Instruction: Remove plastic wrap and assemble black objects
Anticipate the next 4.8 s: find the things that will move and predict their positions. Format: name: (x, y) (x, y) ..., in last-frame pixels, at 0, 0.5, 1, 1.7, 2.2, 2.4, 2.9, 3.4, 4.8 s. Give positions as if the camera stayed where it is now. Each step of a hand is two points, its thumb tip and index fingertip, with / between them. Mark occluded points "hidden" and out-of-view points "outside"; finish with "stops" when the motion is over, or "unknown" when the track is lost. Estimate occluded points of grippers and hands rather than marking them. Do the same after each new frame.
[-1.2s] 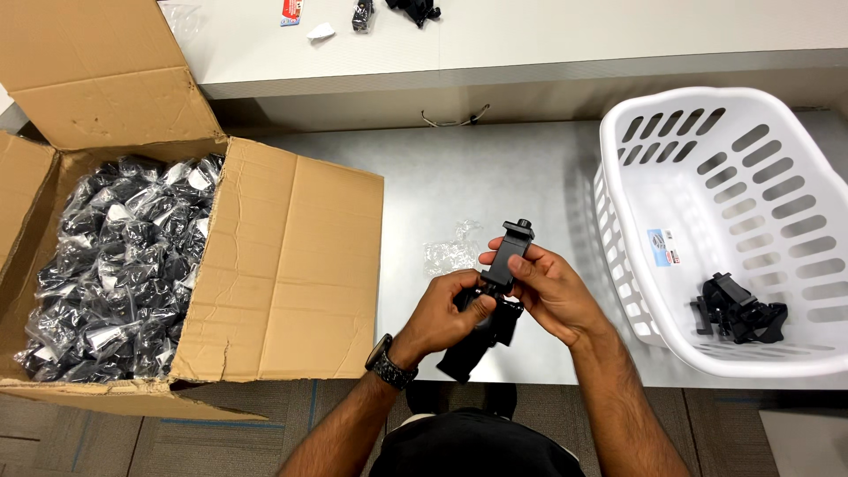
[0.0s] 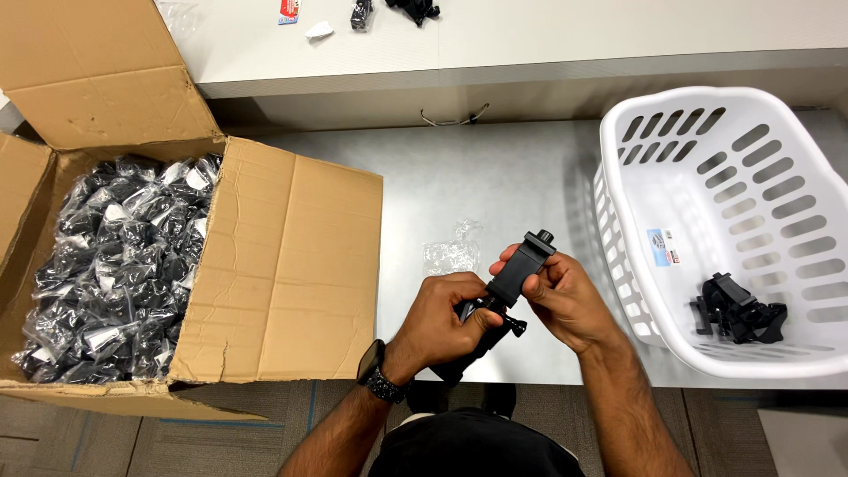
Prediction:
black phone mount with strap: (496, 299) (494, 300) (485, 292) (481, 271) (487, 271) (491, 277) (510, 289) (487, 281) (512, 285)
left hand: (510, 309)/(491, 310) (499, 301)/(501, 311) (495, 293)/(488, 290) (470, 267)/(455, 260) (488, 274)/(465, 261) (500, 288)/(480, 269) (461, 340)/(454, 318) (445, 301)/(448, 282) (505, 325)/(501, 310)
right hand: (526, 277)/(505, 255) (506, 295)/(505, 252) (493, 302)/(503, 255) (479, 284)/(506, 253) (498, 272)/(515, 232) (517, 259)/(518, 238) (561, 236)/(543, 226) (544, 241)/(513, 222) (546, 255)/(514, 247)

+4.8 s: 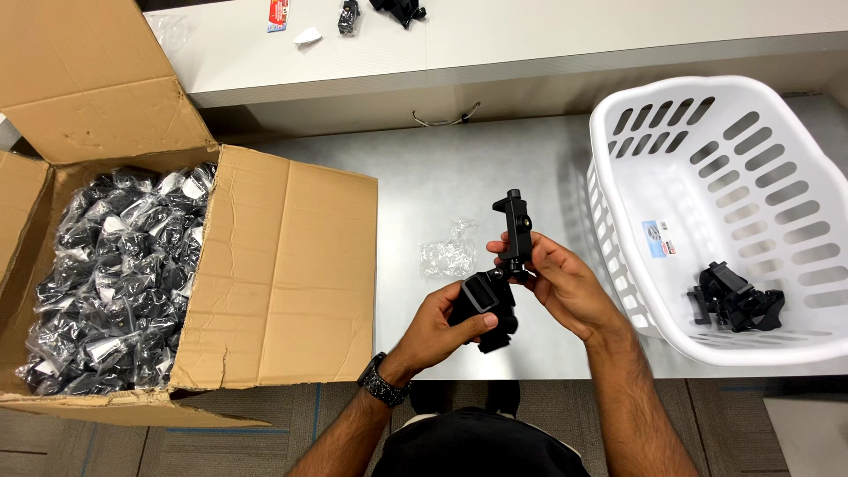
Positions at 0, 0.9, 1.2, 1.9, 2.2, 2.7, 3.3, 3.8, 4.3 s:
black phone mount with strap: (501, 278) (533, 285) (525, 282) (519, 274) (514, 280) (518, 279) (515, 279) (507, 273) (570, 273)
left hand: (496, 318)/(492, 303) (506, 319)/(505, 273) (523, 308)/(514, 268) (499, 300)/(514, 283) (473, 307)/(508, 292) (498, 295)/(518, 276) (482, 281)/(496, 254) (474, 266)/(488, 252) (543, 273)/(555, 252)
right hand: (532, 247)/(502, 240) (542, 276)/(541, 264) (553, 266)/(537, 257) (549, 276)/(529, 247) (540, 277)/(515, 245) (581, 255)/(556, 229) (572, 268)/(570, 238) (568, 269)/(560, 243) (611, 269)/(614, 243)

